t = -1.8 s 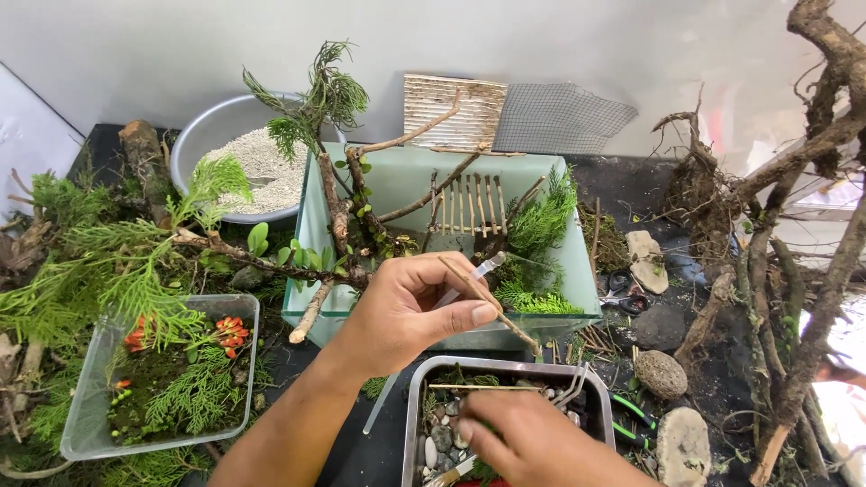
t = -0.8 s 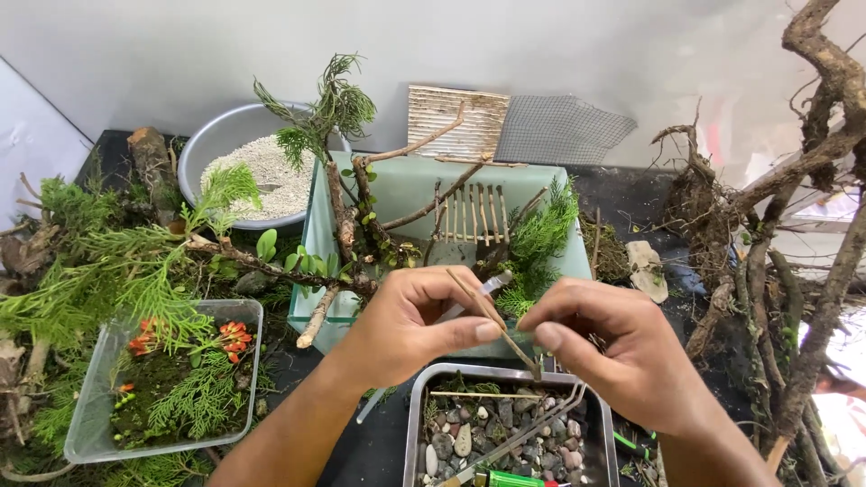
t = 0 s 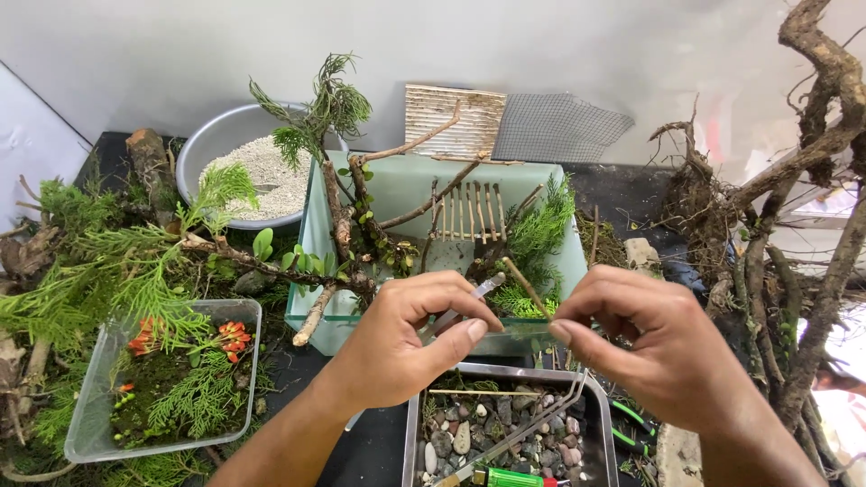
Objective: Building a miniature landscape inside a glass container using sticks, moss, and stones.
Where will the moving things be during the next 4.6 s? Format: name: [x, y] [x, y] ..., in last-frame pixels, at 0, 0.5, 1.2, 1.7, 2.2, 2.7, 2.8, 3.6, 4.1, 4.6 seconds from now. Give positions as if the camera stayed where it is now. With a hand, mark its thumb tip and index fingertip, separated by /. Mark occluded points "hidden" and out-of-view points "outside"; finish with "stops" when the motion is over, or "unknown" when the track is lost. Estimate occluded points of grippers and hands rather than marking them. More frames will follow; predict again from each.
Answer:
short thin wooden twig: [533, 296] [529, 305] [522, 310] [521, 310] [522, 313] [521, 312] [521, 312] [525, 326] [542, 339] [655, 216]
translucent hot glue stick: [428, 333] [422, 334] [420, 335] [417, 333] [418, 332] [415, 330] [415, 329] [418, 333] [417, 339] [427, 372]
left hand: [482, 320]/[499, 328] [455, 326]/[488, 335] [453, 325]/[487, 336] [452, 322]/[486, 332] [449, 322]/[484, 332] [445, 320]/[479, 330] [447, 316]/[481, 324] [450, 322]/[484, 328] [447, 331]/[481, 336] [461, 363]/[479, 365]
right hand: [555, 334]/[559, 338] [558, 336]/[558, 335] [543, 334]/[550, 337] [542, 336]/[549, 339] [541, 340]/[547, 342] [538, 339]/[543, 342] [541, 338]/[548, 343] [547, 356]/[550, 365] [568, 365]/[563, 370] [657, 253]/[651, 248]

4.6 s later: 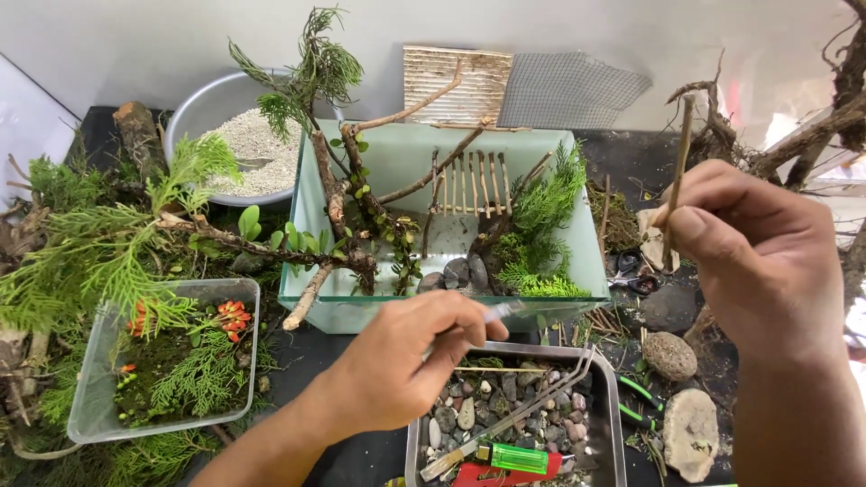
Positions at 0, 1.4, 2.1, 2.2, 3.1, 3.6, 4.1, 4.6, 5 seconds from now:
short thin wooden twig: [678, 183] [518, 158] [483, 123] [487, 132] [479, 155] [484, 151] [491, 161] [488, 168] [485, 170]
translucent hot glue stick: [428, 352] [384, 395] [395, 397] stops
left hand: [462, 344]/[481, 346] [459, 424]/[487, 378] [455, 269]/[432, 250] [464, 157]/[419, 178] [454, 139]/[454, 138] [451, 130]/[450, 137] [454, 141]/[451, 149] [458, 144]/[452, 152] [456, 146]/[454, 158]
right hand: [678, 225]/[672, 219] [553, 196]/[557, 193] [507, 141]/[509, 133] [502, 147]/[510, 144] [491, 164]/[492, 161] [497, 154]/[500, 156] [554, 95]/[534, 89] [558, 115]/[537, 107] [550, 120]/[532, 112]

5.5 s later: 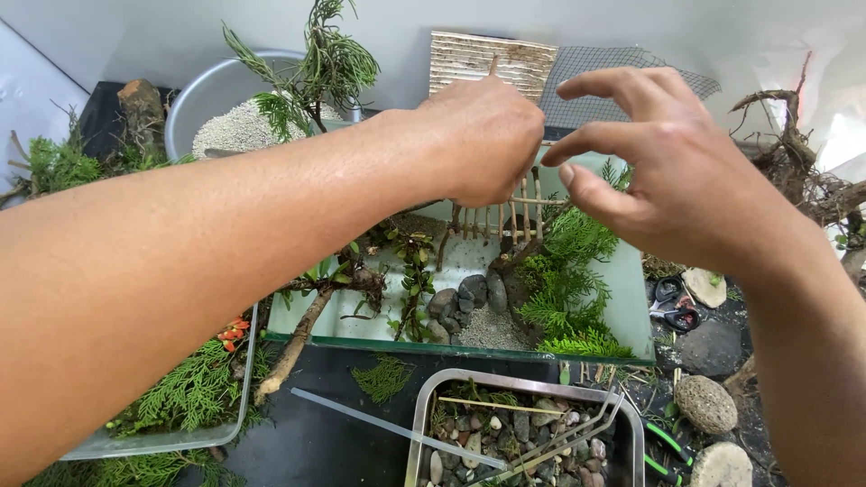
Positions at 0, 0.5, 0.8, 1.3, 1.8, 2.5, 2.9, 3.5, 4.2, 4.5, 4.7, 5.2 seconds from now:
short thin wooden twig: [521, 200] [518, 199] [517, 201] [513, 199] [505, 199] [507, 199] [507, 200] [505, 199] [518, 198] [514, 199] [493, 198] [483, 200]
left hand: [501, 170]/[494, 177] [498, 175]/[496, 173] [501, 177]/[492, 175] [488, 183]/[483, 177] [438, 176]/[423, 182] [474, 182]/[444, 188] [475, 184]/[442, 192] [468, 187]/[444, 200] [454, 182]/[446, 197] [441, 184]/[421, 198] [433, 168]/[414, 181] [439, 180]/[420, 188]
right hand: [561, 174]/[549, 165] [544, 210]/[543, 185] [537, 224]/[536, 197] [539, 216]/[529, 203] [536, 216]/[529, 202] [536, 217]/[532, 206] [535, 217]/[532, 207] [535, 218]/[533, 207] [625, 169]/[613, 143] [541, 208]/[552, 171] [500, 228]/[505, 203] [491, 201]/[511, 210]

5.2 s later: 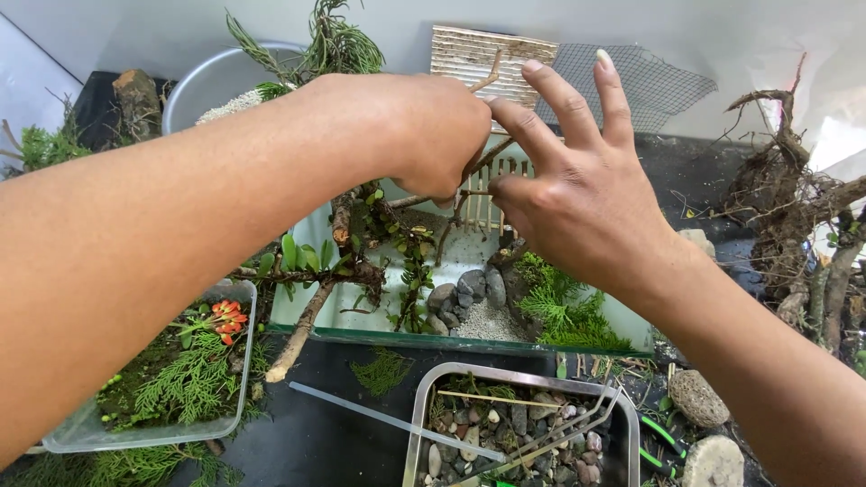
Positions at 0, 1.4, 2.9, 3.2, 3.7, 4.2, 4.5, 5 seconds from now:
short thin wooden twig: [486, 193] [516, 193] [515, 192] [517, 192] [504, 192] [506, 192] [520, 194] [528, 195]
left hand: [442, 173]/[423, 182] [457, 178]/[460, 191] [453, 187]/[449, 184] [454, 185]/[455, 188] [462, 180]/[456, 180] [466, 173]/[463, 187] [459, 184]/[457, 176] [500, 190]/[499, 149]
right hand: [494, 196]/[514, 204] [537, 217]/[553, 195] [554, 234]/[558, 178] [538, 232]/[547, 183] [514, 199]/[529, 197] [517, 206]/[526, 196] [542, 191]/[544, 158] [651, 195]/[665, 116]

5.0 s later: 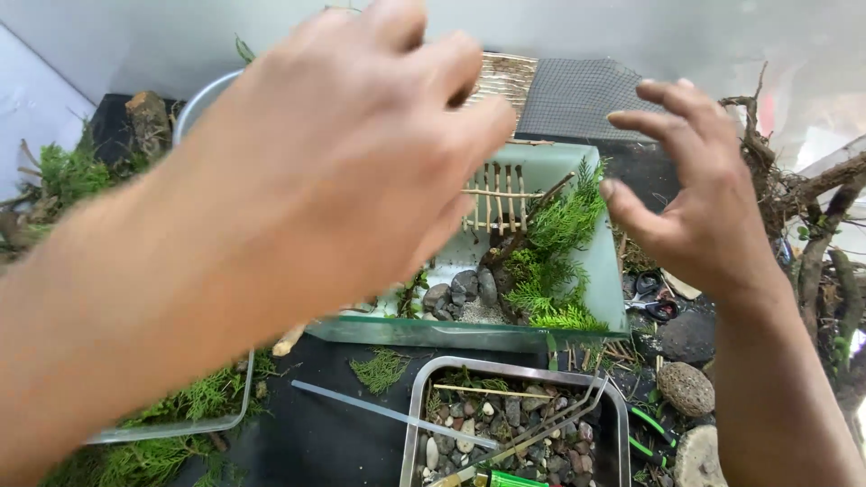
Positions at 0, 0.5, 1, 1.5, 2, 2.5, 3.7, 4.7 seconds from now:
short thin wooden twig: [505, 193] [505, 193] [505, 193] [463, 190] hidden hidden [494, 193] [497, 192]
left hand: [461, 181]/[458, 146] [466, 419]/[467, 397] [502, 387]/[488, 269] [498, 361]/[459, 256] [497, 355]/[457, 255] [495, 351]/[458, 254] [492, 352]/[466, 253] [492, 364]/[478, 284]
right hand: [607, 189]/[614, 119] [545, 217]/[548, 136] [559, 149]/[559, 114] [453, 206]/[462, 173] [448, 195]/[470, 189] [448, 194]/[469, 189] [540, 215]/[542, 198] [540, 238]/[532, 154]

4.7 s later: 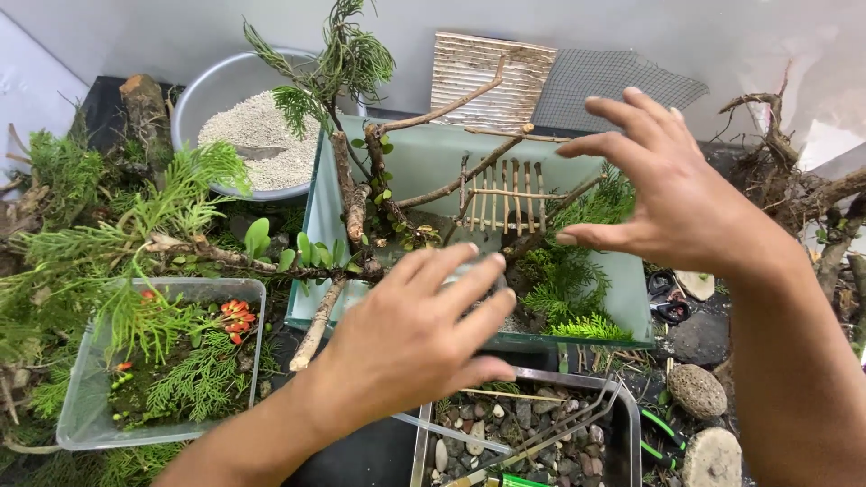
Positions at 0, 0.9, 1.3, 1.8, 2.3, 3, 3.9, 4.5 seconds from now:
left hand: [517, 378]/[502, 294] [503, 409]/[513, 358] [444, 485]/[440, 376] [439, 374]/[447, 356] [468, 457]/[457, 361] [457, 411]/[459, 362] [436, 376]/[455, 359] [442, 380]/[459, 356]
right hand: [566, 244]/[560, 155] [553, 288]/[561, 256] [554, 288]/[561, 256] [558, 284]/[560, 254] stops

